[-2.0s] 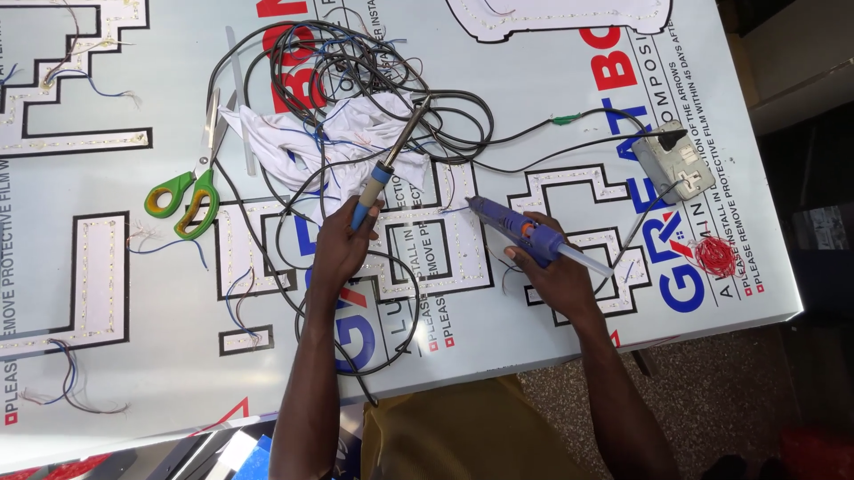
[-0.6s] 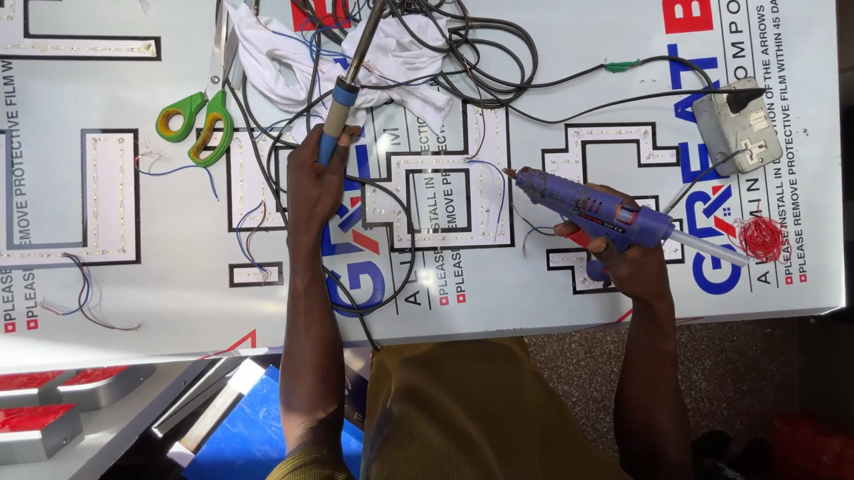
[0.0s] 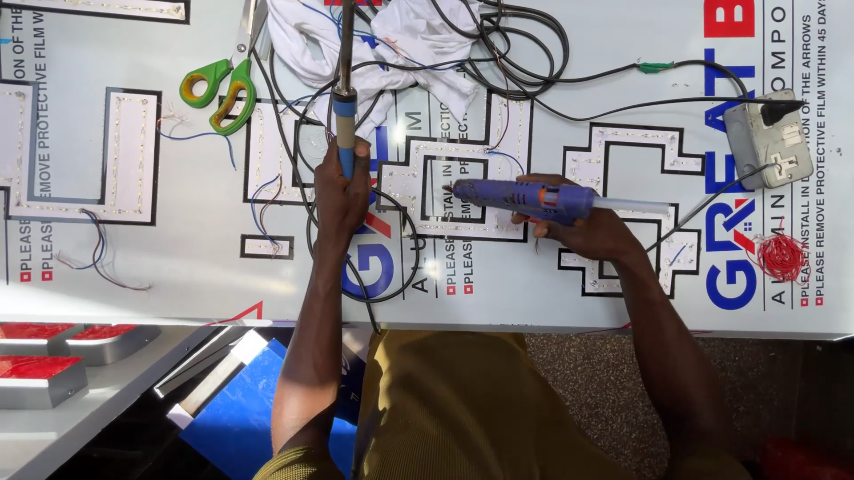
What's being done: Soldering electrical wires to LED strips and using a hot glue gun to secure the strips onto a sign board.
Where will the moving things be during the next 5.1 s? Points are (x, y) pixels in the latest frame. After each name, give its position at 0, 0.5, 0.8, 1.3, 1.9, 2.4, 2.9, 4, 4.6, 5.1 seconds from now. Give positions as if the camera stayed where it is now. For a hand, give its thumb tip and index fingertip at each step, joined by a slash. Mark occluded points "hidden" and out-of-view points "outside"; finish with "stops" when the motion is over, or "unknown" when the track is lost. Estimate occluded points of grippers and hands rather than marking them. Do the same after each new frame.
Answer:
soldering iron with blue and beige handle: (344, 103) (366, 101) (370, 99) (376, 99) (379, 101) (380, 101) (373, 98) (366, 95) (365, 109) (340, 117)
purple-blue hot glue gun: (531, 200) (493, 152) (493, 156) (490, 153) (488, 157) (487, 158) (477, 170) (455, 177) (472, 184) (466, 188)
left hand: (357, 144)/(367, 155) (373, 141)/(374, 152) (376, 139)/(375, 150) (380, 142)/(376, 151) (382, 143)/(377, 152) (382, 142)/(377, 151) (378, 140)/(376, 152) (375, 138)/(376, 147) (367, 150)/(375, 163) (351, 161)/(360, 175)
right hand: (528, 243)/(518, 189) (485, 176)/(490, 143) (491, 180)/(499, 147) (487, 178)/(496, 158) (484, 193)/(498, 167) (487, 189)/(497, 167) (476, 196)/(478, 162) (454, 210)/(458, 172) (466, 213)/(482, 188) (469, 218)/(471, 192)

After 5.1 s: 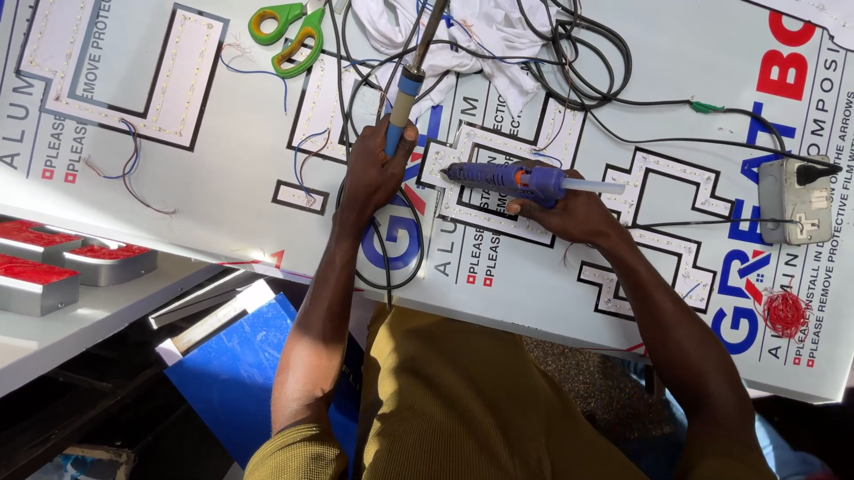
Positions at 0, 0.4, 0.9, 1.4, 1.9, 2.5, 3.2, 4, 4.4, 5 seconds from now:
soldering iron with blue and beige handle: (411, 81) (419, 85) (420, 86) (428, 92) (439, 108) (455, 148) (455, 139) (459, 139) (447, 140) (452, 141)
purple-blue hot glue gun: (512, 180) (528, 194) (522, 203) (551, 204) (551, 228) (601, 247) (594, 246) (608, 249) (610, 254) (604, 265)
left hand: (412, 127)/(414, 144) (415, 129)/(413, 144) (416, 129)/(414, 141) (421, 133)/(416, 147) (429, 144)/(420, 153) (443, 172)/(436, 167) (443, 166)/(434, 166) (443, 166)/(434, 168) (438, 165)/(431, 165) (446, 167)/(443, 166)
right hand: (510, 209)/(515, 186) (523, 226)/(522, 191) (522, 236)/(521, 198) (544, 239)/(538, 222) (553, 257)/(541, 215) (598, 270)/(600, 245) (585, 270)/(595, 254) (599, 275)/(608, 257) (592, 276)/(600, 259) (590, 286)/(606, 261)

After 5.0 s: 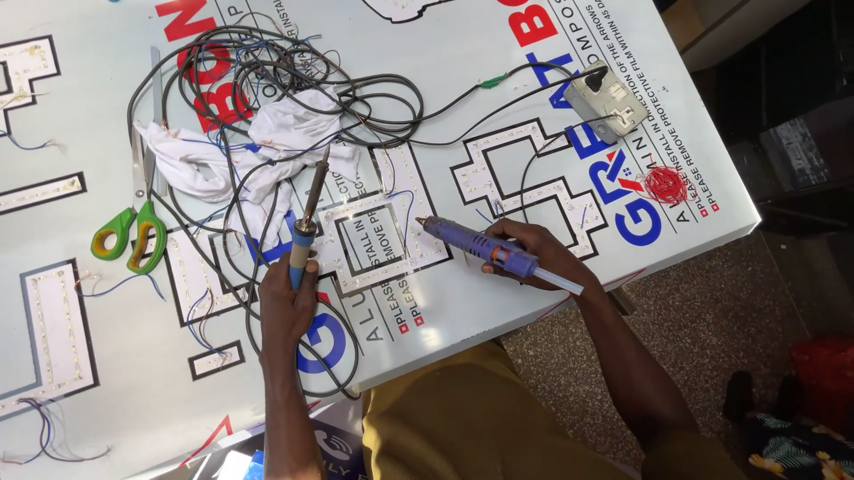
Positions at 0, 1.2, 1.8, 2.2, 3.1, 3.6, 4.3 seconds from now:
soldering iron with blue and beige handle: (304, 233) (275, 249) (285, 249) (285, 247) (289, 245) (277, 227) (270, 228)
purple-blue hot glue gun: (486, 248) (515, 220) (505, 235) (496, 240) (500, 243) (483, 212) (456, 198)
left hand: (310, 257)/(314, 255) (315, 265)/(320, 268) (313, 264)/(328, 266) (312, 262)/(326, 264) (313, 264)/(329, 268) (296, 253)/(313, 258) (293, 252)/(308, 256)
right hand: (487, 271)/(485, 244) (532, 240)/(507, 232) (511, 252)/(497, 218) (498, 256)/(498, 245) (500, 263)/(501, 256) (478, 229)/(467, 222) (444, 208)/(455, 226)

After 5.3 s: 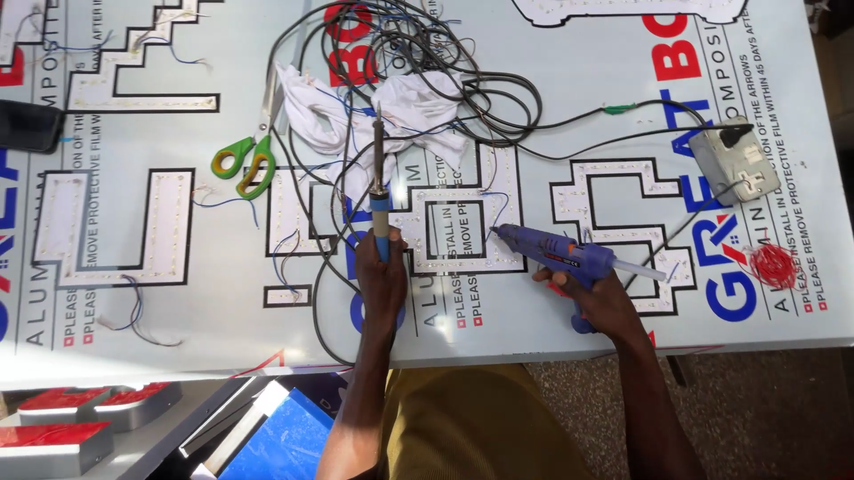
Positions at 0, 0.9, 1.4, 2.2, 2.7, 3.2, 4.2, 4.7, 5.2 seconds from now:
soldering iron with blue and beige handle: (380, 203) (396, 187) (382, 161) (388, 161) (395, 156) (492, 75) (403, 115) (411, 117) (414, 120)
purple-blue hot glue gun: (560, 255) (588, 251) (574, 227) (557, 231) (577, 211) (592, 177) (558, 165) stops
left hand: (388, 229)/(398, 246) (399, 215)/(403, 225) (387, 189)/(392, 202) (388, 192)/(391, 203) (398, 187)/(403, 200) (488, 109)/(489, 127) (412, 145)/(421, 158) (416, 146)/(424, 159) (419, 151)/(427, 163)
right hand: (554, 273)/(542, 267) (578, 271)/(565, 251) (569, 235)/(558, 225) (541, 244)/(554, 269) (566, 222)/(557, 215) (590, 180)/(565, 187) (538, 173)/(541, 193) (544, 183)/(549, 202) (544, 186)/(548, 204)

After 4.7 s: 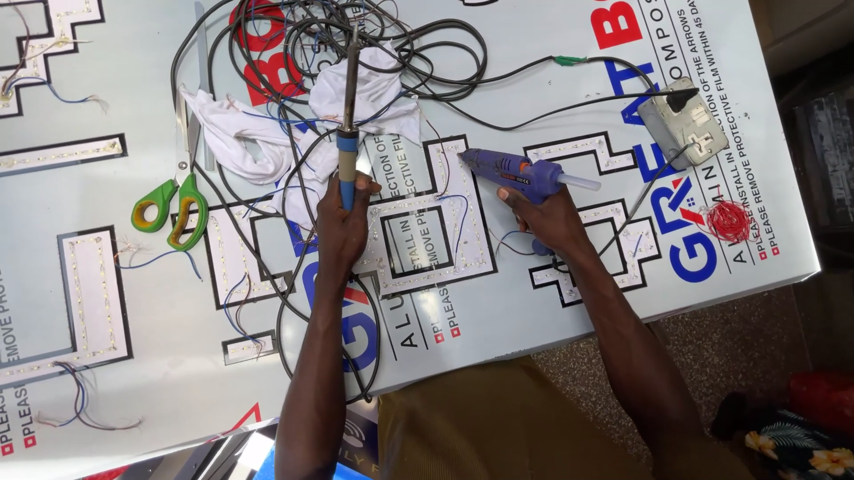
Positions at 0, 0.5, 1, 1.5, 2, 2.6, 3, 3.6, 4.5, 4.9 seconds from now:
soldering iron with blue and beige handle: (347, 141) (352, 144) (253, 209) (268, 253) (228, 268) (333, 246) (507, 198) (508, 172) (217, 300) (209, 332)
purple-blue hot glue gun: (518, 173) (517, 174) (547, 212) (555, 214) (502, 255) (513, 257) (664, 222) (733, 128) (623, 85) (448, 185)
grey power socket box: (683, 125) (683, 125) (683, 125) (683, 125) (683, 125) (683, 125) (683, 125) (685, 113) (524, 113) (377, 224)
left hand: (359, 174)/(371, 183) (363, 178)/(375, 187) (284, 246)/(301, 248) (299, 281)/(314, 277) (265, 295)/(286, 287) (376, 277)/(381, 280) (513, 233)/(512, 240) (528, 212)/(518, 214) (297, 318)/(304, 302) (255, 330)/(272, 317)
right hand: (501, 189)/(509, 207) (501, 193)/(508, 210) (532, 245)/(523, 235) (533, 247)/(526, 237) (492, 294)/(484, 258) (507, 291)/(519, 236) (612, 251)/(643, 210) (673, 161)/(769, 109) (525, 149)/(661, 71) (399, 222)/(475, 160)

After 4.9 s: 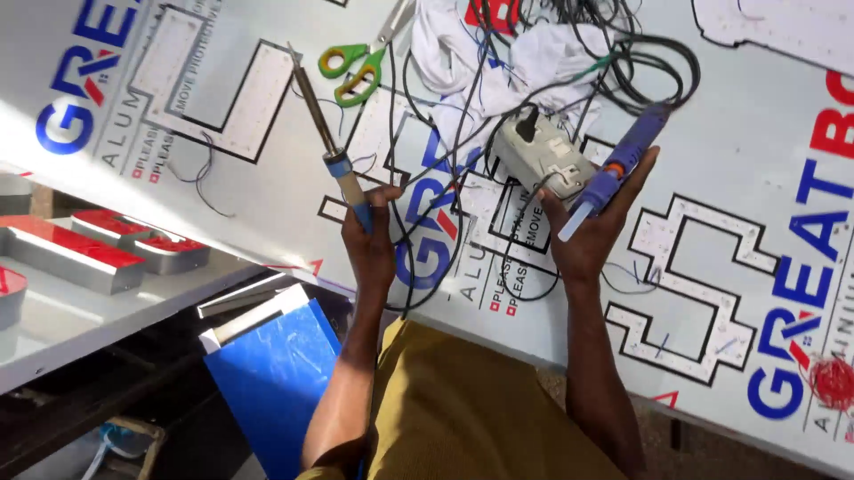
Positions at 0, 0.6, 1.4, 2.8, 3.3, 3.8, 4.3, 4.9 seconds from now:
soldering iron with blue and beige handle: (339, 165) (400, 136) (434, 34) (305, 10) outside (292, 23) outside (282, 24)
purple-blue hot glue gun: (623, 160) (681, 117) (539, 54) (510, 36) (546, 35) (542, 118) (501, 129) (401, 66)
grey power socket box: (543, 155) (576, 80) (483, 31) (456, 5) stops
left hand: (374, 187)/(387, 187) (425, 170)/(435, 159) (455, 73)/(471, 70) (357, 53)/(378, 92) (228, 17)/(261, 48) (319, 65)/(343, 88) (302, 3)/(332, 30) (300, 65)/(327, 63)
right hand: (547, 172)/(673, 148) (577, 133)/(653, 120) (506, 101)/(579, 39) (476, 80)/(484, 57) (514, 89)/(515, 58) (519, 161)/(525, 136) (486, 172)/(475, 153) (413, 70)/(406, 86)

